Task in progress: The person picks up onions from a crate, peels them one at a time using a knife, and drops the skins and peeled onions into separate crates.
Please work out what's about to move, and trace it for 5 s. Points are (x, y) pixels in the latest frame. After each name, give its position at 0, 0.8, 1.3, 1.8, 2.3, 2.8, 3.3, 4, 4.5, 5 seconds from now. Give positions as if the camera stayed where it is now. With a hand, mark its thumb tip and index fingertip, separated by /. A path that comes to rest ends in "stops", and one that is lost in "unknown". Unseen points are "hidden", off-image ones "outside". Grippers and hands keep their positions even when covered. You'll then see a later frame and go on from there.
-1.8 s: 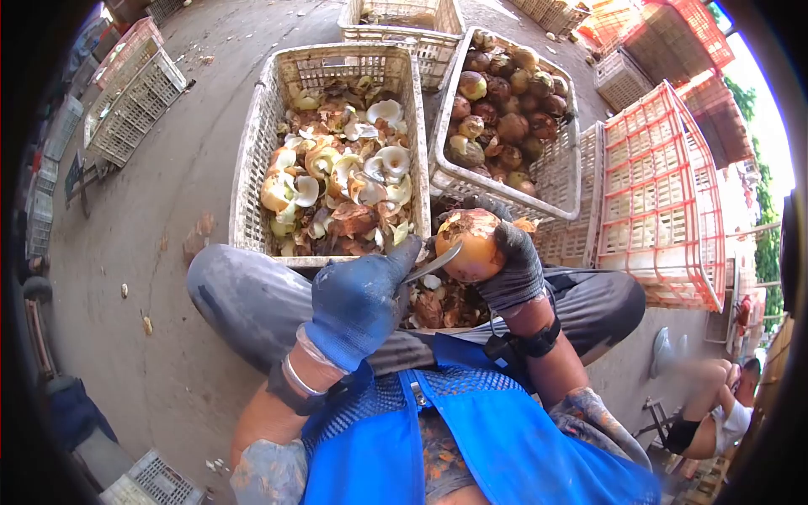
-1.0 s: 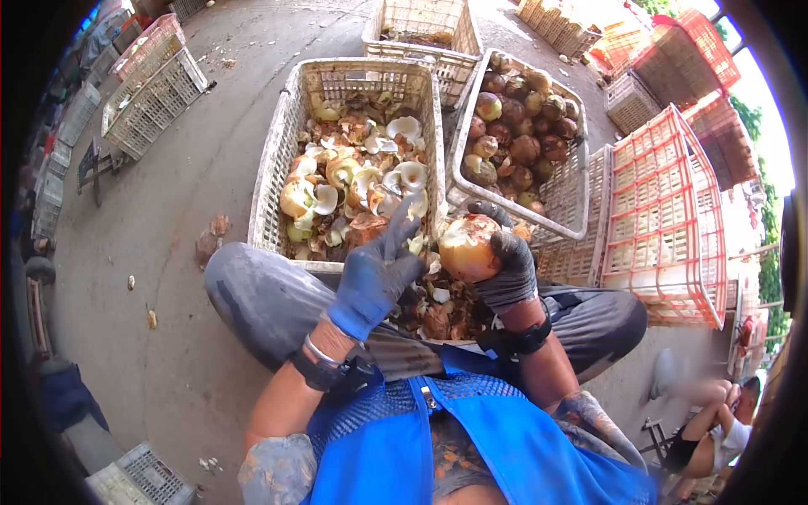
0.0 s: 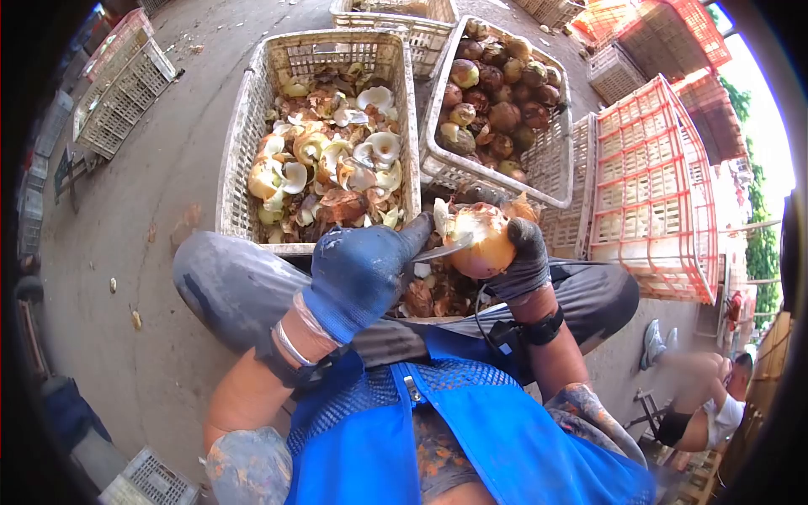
curved knife: (436, 252) (378, 217) (432, 243) (423, 207) (413, 234) (380, 212) (345, 189) (412, 221) (329, 191) (386, 209)
golden-brown onion: (481, 241) (443, 219) (461, 235) (466, 219) (453, 222) (440, 238) (430, 242) (436, 237) (431, 229) (465, 223)
left hand: (407, 252)/(429, 221) (400, 241)/(399, 199) (413, 254)/(426, 228) (405, 215)/(415, 177) (382, 232)/(394, 195) (386, 225)/(391, 205) (391, 214)/(388, 188) (414, 228)/(406, 175) (373, 199)/(364, 162) (438, 232)/(436, 211)
right hand: (518, 223)/(473, 201) (481, 199)/(444, 179) (483, 205)/(460, 191) (501, 187)/(461, 187) (480, 196)/(447, 192) (464, 206)/(426, 207) (452, 202)/(417, 203) (456, 211)/(426, 199) (459, 206)/(424, 203) (485, 198)/(465, 188)

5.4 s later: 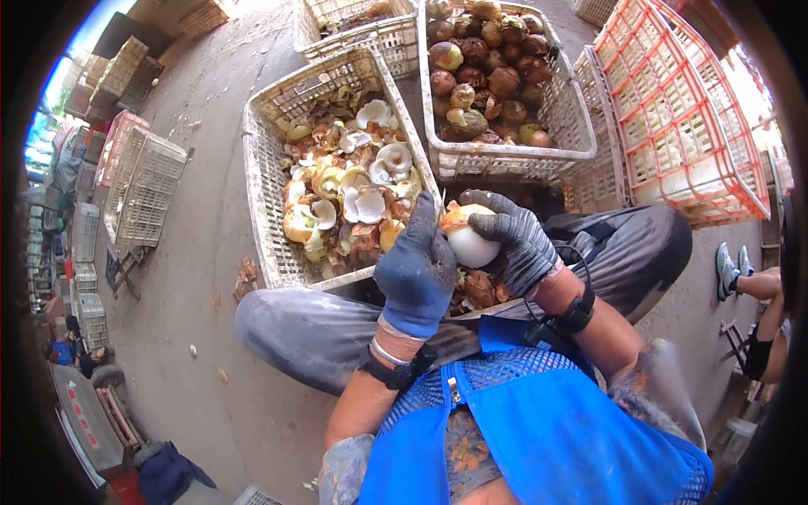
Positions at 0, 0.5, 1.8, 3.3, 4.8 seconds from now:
curved knife: (439, 227) (410, 229) (386, 258) (402, 181) (431, 263)
large greenish-red onion: (444, 56) (444, 56) (444, 56) (468, 173) (471, 251)
left hand: (435, 228)/(425, 195) (412, 223)/(404, 201) (395, 279)/(391, 245) (452, 211)/(425, 159) (418, 254)/(428, 212)
right hand: (477, 216)/(462, 197) (497, 194)/(466, 202) (578, 55)/(568, 57) (467, 205)/(454, 128) (480, 243)/(443, 227)

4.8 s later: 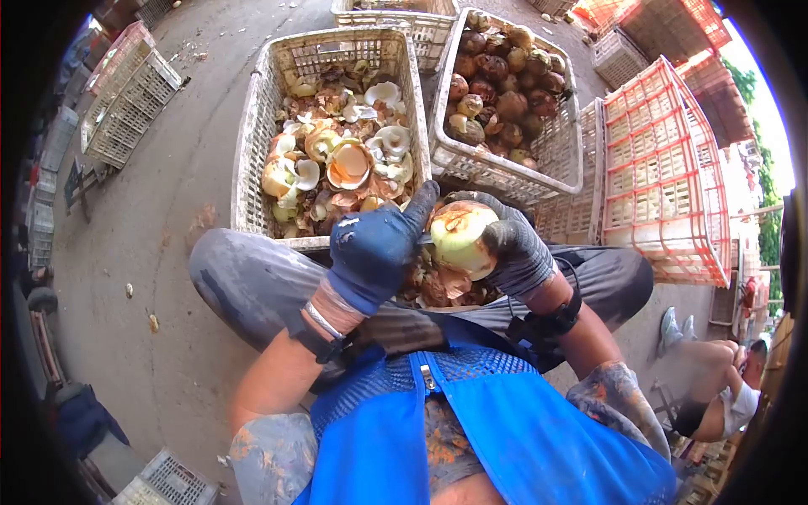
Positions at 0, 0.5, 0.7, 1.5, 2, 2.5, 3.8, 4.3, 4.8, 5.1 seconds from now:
curved knife: (423, 240) (438, 237) (412, 233) (438, 249) (425, 242) hidden (446, 220) (388, 182) (393, 164) (459, 238)
large greenish-red onion: (465, 237) (448, 237) (448, 239) (487, 230) (480, 241) (466, 224) (480, 216) (467, 238) (483, 249) (489, 229)
left hand: (410, 229)/(435, 190) (409, 248)/(413, 215) (388, 236)/(393, 215) (407, 254)/(427, 220) (416, 229)/(433, 192) (433, 235)/(435, 195) (410, 224)/(432, 183) (414, 215)/(413, 189) (422, 201)/(421, 189) (430, 234)/(447, 198)
right hand: (489, 226)/(445, 208) (467, 224)/(436, 195) (455, 242)/(445, 186) (523, 201)/(477, 198) (515, 204)/(456, 205) (491, 203)/(458, 194) (511, 197)/(469, 191) (490, 220)/(454, 200) (506, 225)/(470, 214) (514, 207)/(482, 201)

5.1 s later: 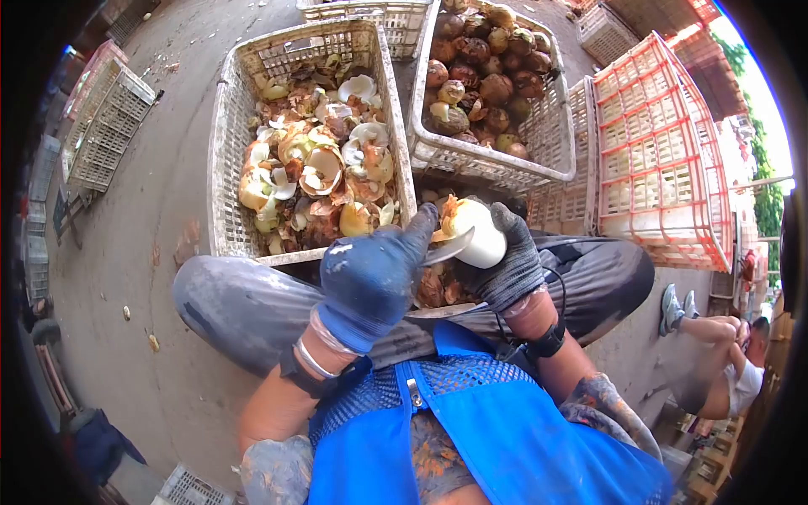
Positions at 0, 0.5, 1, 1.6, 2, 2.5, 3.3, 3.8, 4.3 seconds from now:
curved knife: (442, 251) (383, 210) (439, 222) (353, 190) (354, 201) (356, 213) (355, 148) (332, 133) (387, 196)
large greenish-red onion: (476, 234) (471, 244) (462, 254) (459, 255) (471, 230) (696, 122) hidden hidden hidden
reddish-brown onion: (436, 74) (436, 74) (436, 74) (436, 74) (436, 74) (436, 74) (450, 67) (462, 60) (449, 194)
left hand: (410, 248)/(426, 209) (400, 240)/(393, 194) (430, 244)/(427, 229) (382, 218)/(356, 171) (429, 263)/(430, 198) (365, 238)/(355, 196) (366, 168)/(371, 144) (356, 153)/(355, 132) (417, 246)/(410, 164)
right hand: (502, 209)/(467, 203) (485, 227)/(467, 199) (485, 228)/(454, 214) (462, 255)/(462, 195) (478, 247)/(481, 188) (670, 171)/(626, 142) (428, 72)/(430, 62) (458, 67)/(460, 48) (435, 250)/(462, 117)

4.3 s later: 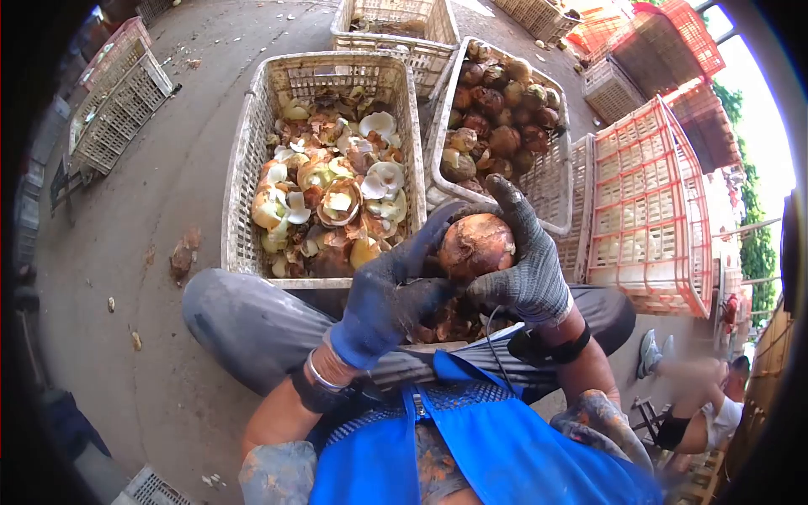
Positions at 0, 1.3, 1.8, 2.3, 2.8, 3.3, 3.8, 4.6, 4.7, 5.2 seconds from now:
curved knife: (423, 244) (439, 288) (356, 223) (388, 249) (423, 277) (415, 281) (393, 266) (368, 234) (343, 222) (390, 227)
reddish-brown onion: (477, 249) (465, 277) (450, 294) (458, 271) (463, 268) (466, 288) (462, 285) (429, 256) (430, 248) (472, 240)
left hand: (444, 290)/(446, 217) (416, 281)/(419, 233) (379, 255)/(378, 240) (410, 281)/(423, 245) (390, 289)/(403, 251) (391, 265)/(414, 230) (411, 304)/(405, 278) (415, 284)/(423, 275) (399, 277)/(404, 259) (406, 254)/(399, 207)
right hand: (461, 295)/(492, 180) (433, 313)/(487, 211) (437, 320)/(473, 215) (439, 297)/(436, 243) (480, 263)/(441, 249) (499, 259)/(441, 247) (475, 259)/(442, 244) (413, 281)/(443, 215) (414, 277)/(443, 205) (463, 264)/(469, 200)

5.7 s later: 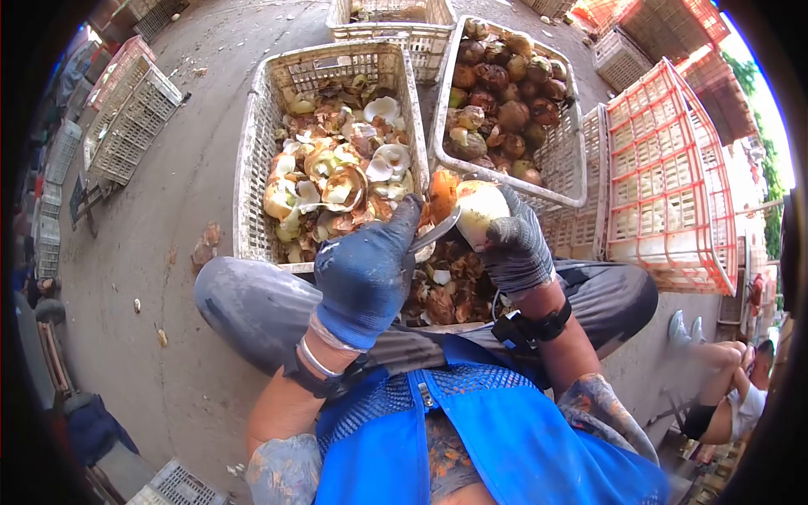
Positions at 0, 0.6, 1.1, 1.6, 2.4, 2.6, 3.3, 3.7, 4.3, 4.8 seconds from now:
curved knife: (431, 234) (376, 221) (379, 203) (420, 218) (379, 234) (368, 219) (325, 175) (383, 218) (428, 257) (423, 239)
reddish-brown onion: (480, 215) (455, 242) (449, 242) (432, 245) (429, 255) (426, 258) (430, 250) (436, 235) (453, 232) (448, 228)
left hand: (398, 242)/(411, 200) (401, 247)/(400, 215) (403, 223)/(405, 222) (408, 234)/(391, 228) (383, 251)/(382, 217) (396, 242)/(396, 227) (364, 206)/(363, 187) (420, 249)/(417, 207) (410, 266)/(415, 230) (402, 246)/(414, 198)
right hand: (462, 232)/(468, 194) (445, 266)/(448, 208) (452, 255)/(438, 215) (427, 265)/(423, 212) (423, 280)/(433, 194) (421, 288)/(426, 200) (458, 235)/(414, 223) (472, 224)/(431, 209) (476, 205)/(454, 201) (480, 200)/(443, 205)

